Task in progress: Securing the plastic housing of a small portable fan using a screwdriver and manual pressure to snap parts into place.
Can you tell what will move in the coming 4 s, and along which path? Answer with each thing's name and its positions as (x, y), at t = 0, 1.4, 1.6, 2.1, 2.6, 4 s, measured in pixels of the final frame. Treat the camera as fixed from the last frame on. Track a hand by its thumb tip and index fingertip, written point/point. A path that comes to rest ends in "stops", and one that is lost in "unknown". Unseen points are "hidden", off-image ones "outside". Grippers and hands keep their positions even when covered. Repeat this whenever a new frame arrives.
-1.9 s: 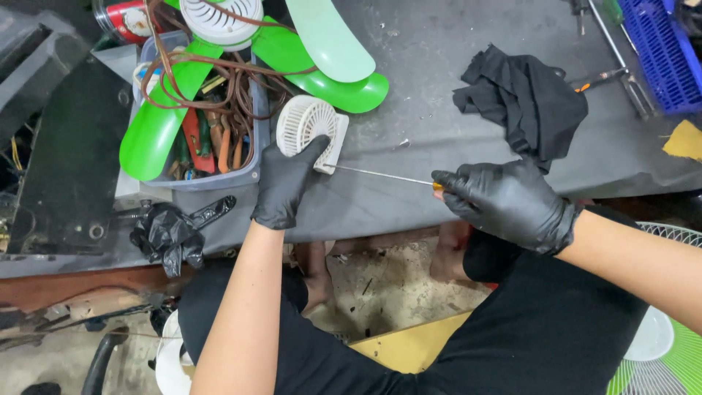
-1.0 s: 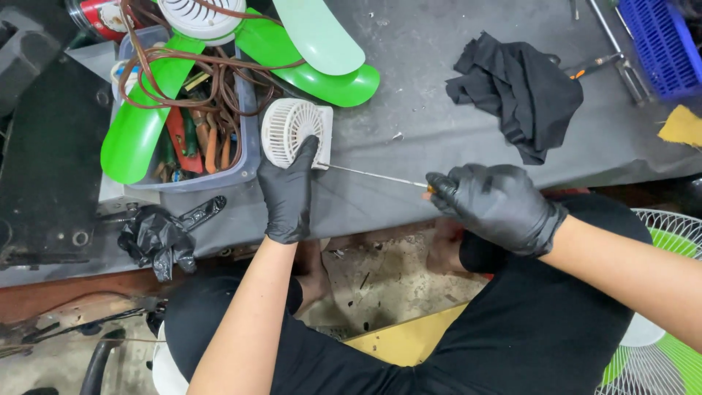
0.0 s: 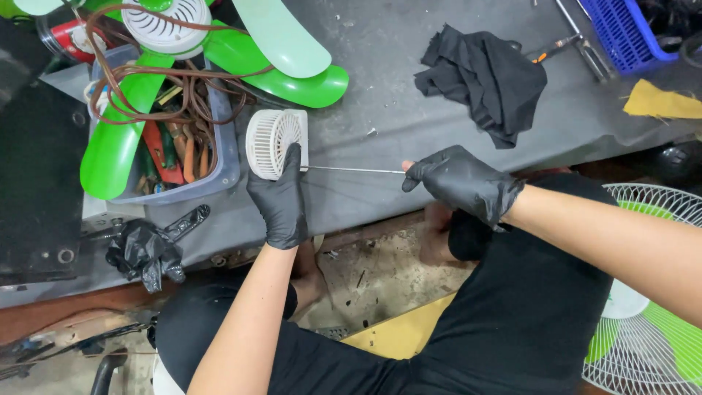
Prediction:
small white portable fan: (276, 143) (268, 143) (266, 146) (261, 142) (330, 148) (363, 152)
long screwdriver with orange handle: (394, 171) (391, 156) (382, 154) (400, 157) (445, 47) (424, 52)
left hand: (303, 143)/(269, 134) (296, 141)/(262, 132) (289, 141)/(258, 133) (289, 150)/(241, 140) (337, 151)/(321, 132) (375, 158)/(352, 123)
right hand: (403, 162)/(408, 175) (408, 139)/(413, 142) (408, 162)/(404, 146) (426, 135)/(443, 166) (465, 56)/(461, 40) (366, 130)/(374, 130)

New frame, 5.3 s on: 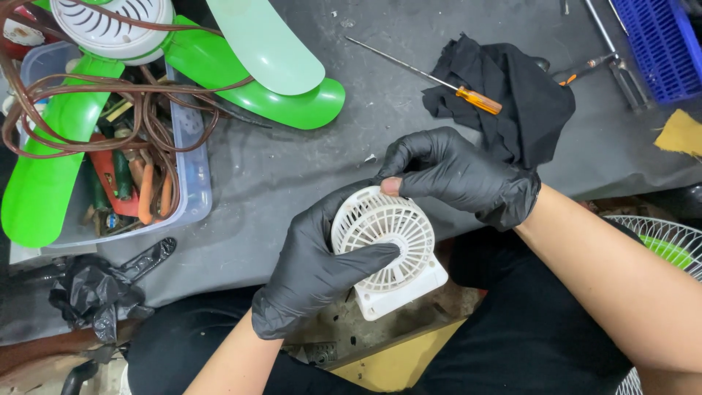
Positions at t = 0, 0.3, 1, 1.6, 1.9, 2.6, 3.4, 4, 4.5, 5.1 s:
small white portable fan: (387, 249) (385, 248) (334, 201) (318, 199) (317, 201) (318, 201) (312, 199) (289, 190) (293, 191) (296, 191)
long screwdriver with orange handle: (439, 81) (439, 81) (443, 80) (480, 125) (475, 131) (481, 128) (476, 131) (464, 148) (457, 144) (457, 145)
left hand: (393, 250)/(384, 189) (392, 249)/(383, 189) (343, 200)/(303, 143) (328, 198)/(287, 148) (328, 198)/(290, 149) (328, 199)/(289, 148) (326, 197)/(290, 149) (303, 188)/(262, 145) (306, 188)/(266, 143) (307, 188)/(269, 144)
right hand: (384, 186)/(387, 185) (386, 186)/(385, 182) (467, 94)/(472, 77) (527, 125)/(537, 108) (522, 128)/(530, 114) (525, 123)/(536, 109) (522, 125)/(529, 114) (516, 147)/(523, 134) (508, 144)/(515, 132) (506, 146)/(512, 133)

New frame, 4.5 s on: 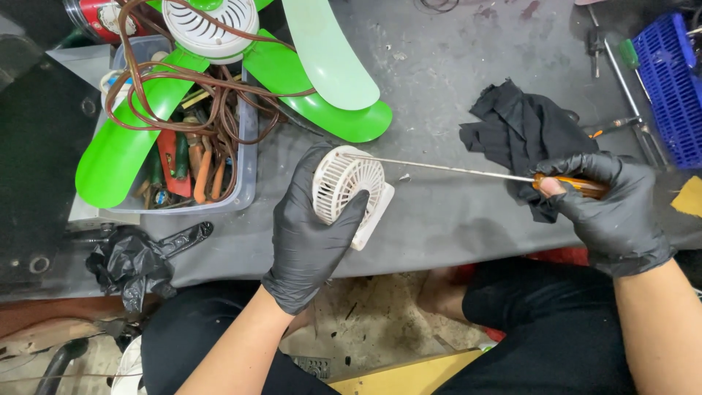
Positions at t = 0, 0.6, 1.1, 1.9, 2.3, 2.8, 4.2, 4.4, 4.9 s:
small white portable fan: (351, 192) (354, 193) (333, 184) (336, 184) (336, 184) (332, 179) (335, 176) stops
long screwdriver with orange handle: (494, 176) (494, 176) (479, 189) (471, 177) (473, 170) (464, 170) (470, 176) (466, 181) (472, 185)
left hand: (363, 191)/(335, 147) (364, 192)/(338, 149) (341, 182)/(310, 152) (343, 184)/(315, 148) (343, 184)/(317, 149) (340, 183)/(310, 147) (345, 179)/(322, 131) (344, 180)/(323, 133) (349, 180)/(327, 127)
right hand: (540, 182)/(547, 172) (537, 184)/(544, 173) (526, 205)/(527, 190) (513, 191)/(514, 181) (521, 185)/(526, 176) (515, 181)/(513, 177) (503, 198)/(509, 181) (507, 192)/(498, 191) (498, 202)/(505, 189)

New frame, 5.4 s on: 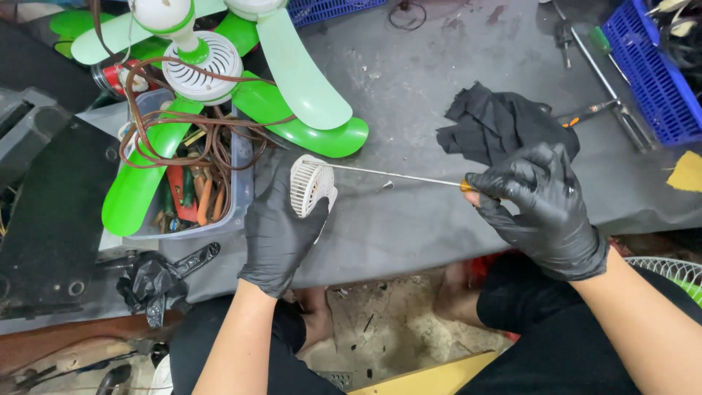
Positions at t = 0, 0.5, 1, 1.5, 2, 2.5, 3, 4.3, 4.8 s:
small white portable fan: (313, 189) (313, 194) (310, 189) (311, 188) (309, 192) (310, 195) (341, 196) (391, 270) (391, 263)
long screwdriver with orange handle: (432, 180) (426, 188) (430, 181) (427, 176) (424, 179) (484, 103) (448, 113) stops
left hand: (326, 194)/(299, 150) (329, 194)/(292, 152) (327, 194)/(299, 154) (324, 196)/(297, 153) (322, 199)/(303, 159) (325, 200)/(297, 156) (353, 197)/(325, 157) (399, 274)/(405, 217) (404, 267)/(402, 217)
right hand: (469, 189)/(472, 179) (459, 203)/(463, 187) (469, 193)/(470, 183) (471, 187)/(471, 179) (469, 195)/(469, 179) (524, 112)/(513, 129) (411, 161)/(408, 157) (395, 217)/(396, 205) (395, 224)/(394, 214)

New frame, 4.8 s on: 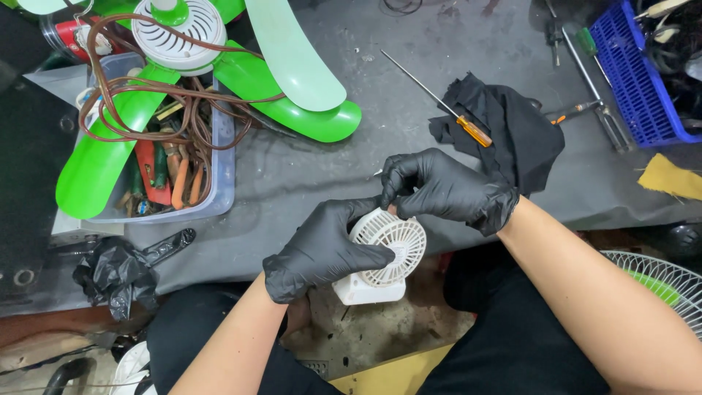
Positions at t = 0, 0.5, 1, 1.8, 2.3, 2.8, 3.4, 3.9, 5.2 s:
small white portable fan: (382, 255) (376, 223) (367, 224) (366, 201) (363, 196) (367, 207) (373, 231) (371, 223) (379, 240)
left hand: (397, 258)/(394, 208) (396, 224)/(376, 177) (385, 234)/(367, 190) (374, 217)/(357, 162) (368, 211)/(352, 155) (375, 214)/(355, 161) (394, 229)/(381, 183) (393, 228)/(374, 180) (386, 239)/(380, 190)
right hand: (386, 214)/(386, 204) (378, 198)/(384, 197) (378, 185)/(373, 189) (393, 170)/(392, 160) (383, 172)/(381, 164) (370, 175)/(373, 169) (374, 188)/(378, 183) (374, 186)/(379, 184) (369, 193)/(372, 183)

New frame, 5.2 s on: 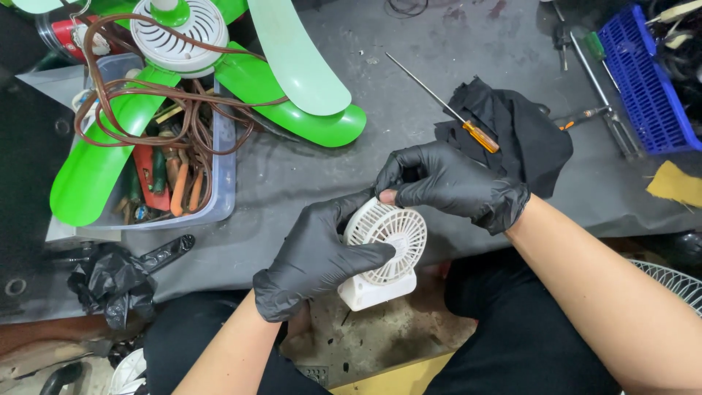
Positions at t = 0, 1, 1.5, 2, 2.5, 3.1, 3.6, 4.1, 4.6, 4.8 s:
small white portable fan: (384, 250) (382, 275) (384, 277) (384, 277) (382, 277) (372, 322) (387, 313) (361, 320) (393, 303) (397, 300)
left hand: (392, 250)/(385, 198) (400, 277)/(401, 227) (400, 282)/(403, 230) (400, 283)/(403, 228) (398, 281)/(403, 228) (371, 313)/(409, 271) (387, 308)/(419, 272) (361, 316)/(402, 277) (396, 297)/(422, 260) (405, 296)/(432, 227)
right hand: (374, 201)/(377, 191) (388, 233)/(392, 223) (385, 230)/(395, 226) (387, 224)/(395, 224) (387, 216)/(388, 215) (404, 260)/(385, 252) (413, 255)/(408, 253) (405, 269)/(384, 266) (416, 243)/(410, 240) (422, 248)/(414, 238)

